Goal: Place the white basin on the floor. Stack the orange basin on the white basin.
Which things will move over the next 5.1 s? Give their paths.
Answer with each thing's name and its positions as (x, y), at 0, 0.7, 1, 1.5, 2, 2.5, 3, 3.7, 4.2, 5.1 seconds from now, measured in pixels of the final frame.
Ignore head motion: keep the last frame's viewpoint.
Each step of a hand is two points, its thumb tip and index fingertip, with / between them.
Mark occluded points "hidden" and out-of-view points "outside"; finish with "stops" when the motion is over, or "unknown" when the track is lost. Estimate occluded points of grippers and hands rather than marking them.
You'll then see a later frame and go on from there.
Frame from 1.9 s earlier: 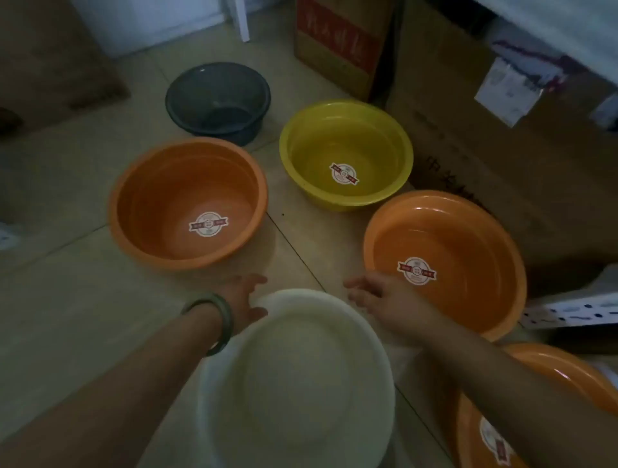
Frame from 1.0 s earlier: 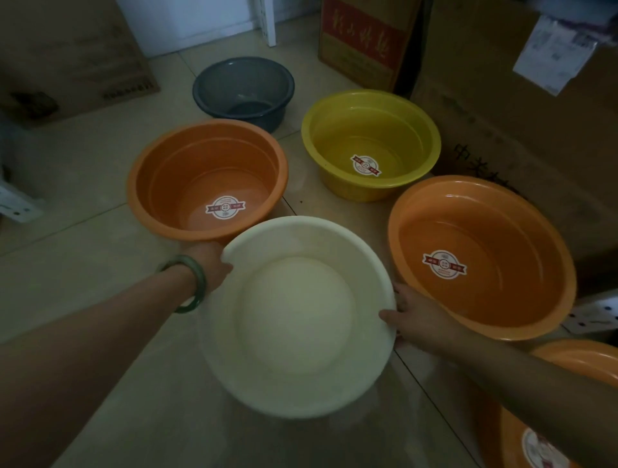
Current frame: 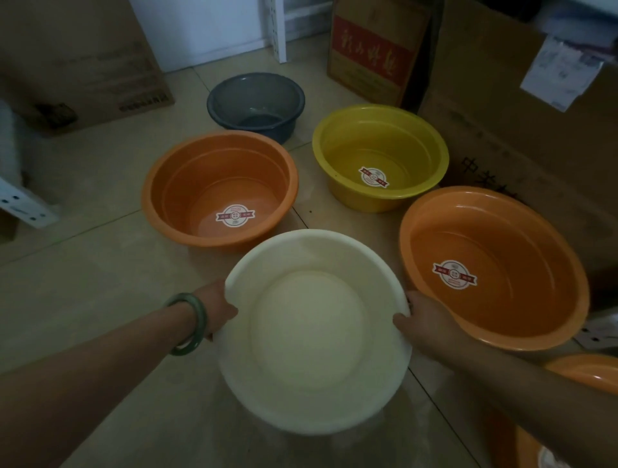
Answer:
orange plastic basin: (220, 190) (220, 190) (224, 190) (226, 186) (246, 172) (312, 262) (321, 322) (304, 328) (281, 320) (259, 318)
left hand: (239, 307)/(242, 289) (180, 213)/(173, 239) (165, 200)/(167, 217) (154, 202)/(153, 202) (150, 190)/(149, 185) (191, 243)/(189, 232) (223, 310)/(213, 293) (220, 319)/(210, 290) (199, 306)/(187, 279) (416, 223)/(396, 213)
right hand: (391, 315)/(389, 301) (341, 238)/(369, 239) (290, 175)/(308, 174) (291, 181)/(287, 177) (319, 160)/(322, 168) (408, 248)/(416, 220) (411, 323)/(416, 298) (379, 344)/(386, 303) (359, 330)/(379, 293) (588, 284)/(593, 266)

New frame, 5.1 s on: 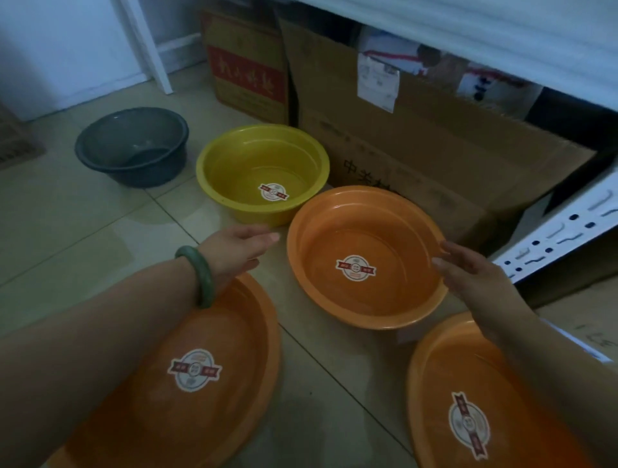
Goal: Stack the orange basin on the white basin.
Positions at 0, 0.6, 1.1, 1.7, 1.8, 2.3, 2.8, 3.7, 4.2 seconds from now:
orange plastic basin: (368, 258) (368, 257) (365, 245) (313, 221) (290, 227) (196, 309) (153, 348) (182, 366) (208, 352)
left hand: (281, 235)/(271, 228) (308, 248)/(302, 243) (297, 235)/(296, 226) (212, 213)/(216, 204) (175, 221)/(182, 214) (17, 325)/(64, 314) outside/(5, 380) (48, 390)/(48, 380) (81, 372)/(83, 357)
right hand: (430, 257)/(438, 239) (438, 266)/(449, 261) (442, 260)/(442, 251) (422, 232)/(406, 222) (402, 235)/(388, 224) (304, 291)/(295, 269) (250, 351)/(257, 300) (268, 349)/(273, 322) (286, 346)/(291, 317)

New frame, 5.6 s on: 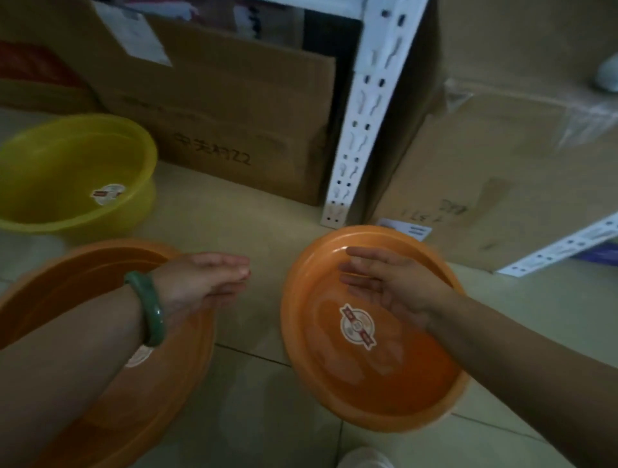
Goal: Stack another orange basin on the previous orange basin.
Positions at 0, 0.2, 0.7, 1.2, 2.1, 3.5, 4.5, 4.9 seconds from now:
orange plastic basin: (375, 328) (375, 328) (374, 326) (364, 311) (120, 266) (125, 342) (186, 293) (210, 270)
left hand: (247, 273)/(254, 264) (284, 271)/(281, 260) (315, 292)/(303, 282) (297, 271)/(291, 268) outside outside (41, 328)/(29, 306) (81, 284)/(73, 262)
right hand: (349, 261)/(342, 251) (403, 273)/(398, 263) (472, 308)/(479, 303) (460, 296)/(457, 298) (216, 187)/(229, 192) (159, 272)/(167, 261) (223, 243)/(228, 223) (247, 220)/(255, 203)

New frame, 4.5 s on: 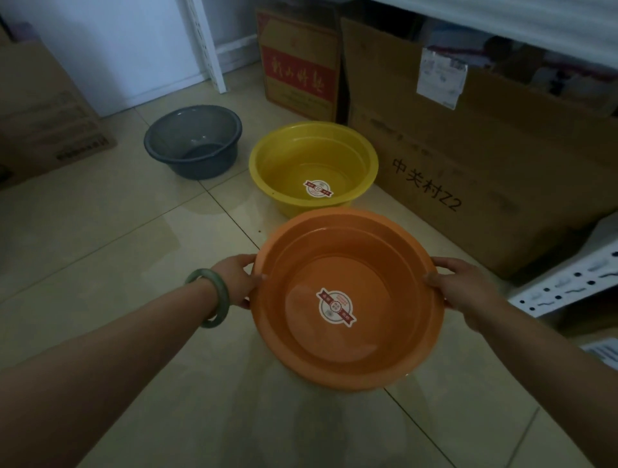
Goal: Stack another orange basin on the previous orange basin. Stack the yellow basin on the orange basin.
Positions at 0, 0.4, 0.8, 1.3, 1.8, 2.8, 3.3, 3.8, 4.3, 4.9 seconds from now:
orange plastic basin: (347, 298) (370, 288) (367, 284) (381, 279) stops
yellow plastic basin: (314, 166) (314, 166) (314, 166) (314, 166) (314, 166) (307, 137) (308, 123) (348, 148) (392, 211) (397, 229)
left hand: (268, 275)/(261, 253) (300, 254)/(296, 234) (305, 235)/(298, 223) (289, 154)/(274, 156) (259, 139)/(249, 148) (245, 134)/(248, 133) (238, 112)/(251, 115) (272, 125)/(281, 135) (311, 166)/(325, 176) (318, 184)/(333, 187)
right hand: (423, 277)/(427, 259) (453, 267)/(459, 252) (454, 237)/(468, 224) (384, 156)/(393, 150) (366, 149)/(378, 157) (366, 144)/(362, 136) (384, 138)/(372, 130) (445, 153)/(428, 151) (494, 243)/(478, 234) (505, 264)/(486, 251)

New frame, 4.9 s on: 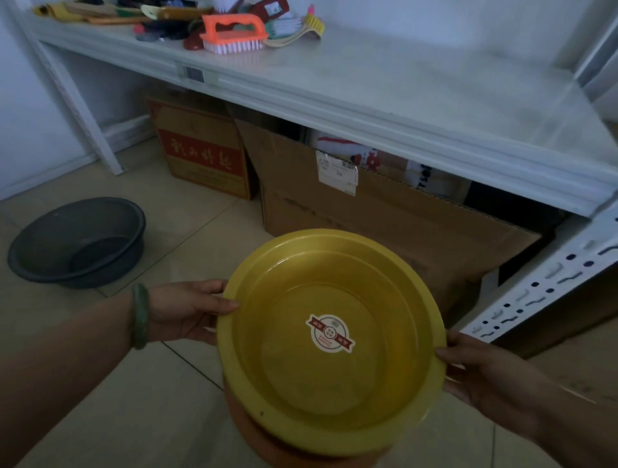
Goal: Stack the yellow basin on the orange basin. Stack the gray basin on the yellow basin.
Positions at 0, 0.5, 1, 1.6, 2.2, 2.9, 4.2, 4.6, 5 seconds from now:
yellow plastic basin: (331, 341) (330, 351) (319, 367) (315, 367) (256, 328) (222, 290) (233, 295) stops
gray translucent basin: (77, 241) (77, 241) (77, 241) (77, 241) (77, 241) (77, 241) (77, 241) (81, 240) (68, 231)
left hand: (238, 320)/(258, 296) (244, 337)/(258, 312) (245, 344)/(238, 335) (246, 338)/(234, 339) (184, 306)/(179, 309) (140, 270)/(142, 270) (5, 259)/outside (25, 269)/(20, 269) (9, 267)/(6, 262)
right hand: (433, 353)/(414, 336) (429, 364)/(414, 346) (409, 372)/(407, 375) (395, 367)/(393, 367) (327, 322)/(328, 325) (277, 273)/(278, 276) (113, 213)/(129, 208) (126, 232)/(133, 234) (117, 219)/(116, 217)

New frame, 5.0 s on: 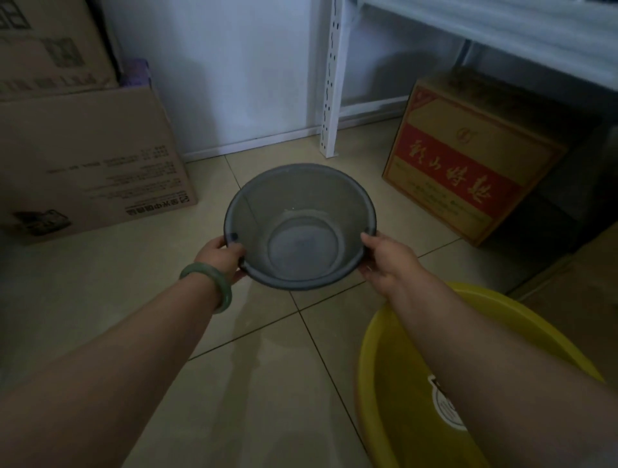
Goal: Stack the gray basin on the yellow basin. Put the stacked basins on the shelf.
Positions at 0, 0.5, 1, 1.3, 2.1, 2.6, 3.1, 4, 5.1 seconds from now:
yellow plastic basin: (468, 391) (468, 391) (468, 391) (468, 391) (468, 391) (468, 391) (460, 408) (491, 345) hidden
gray translucent basin: (300, 227) (361, 232) (502, 324) (507, 379) (490, 424) (472, 411) (479, 417) (529, 349) hidden
left hand: (243, 249)/(238, 237) (275, 243)/(273, 222) (402, 306)/(385, 277) (419, 354)/(398, 305) (404, 397)/(390, 323) (401, 401)/(358, 327) (380, 361)/(381, 379) (368, 255)/(378, 298) unknown
right hand: (358, 237)/(353, 230) (453, 230)/(448, 220) outside outside outside (577, 455)/(568, 435) outside/(596, 435) outside unknown

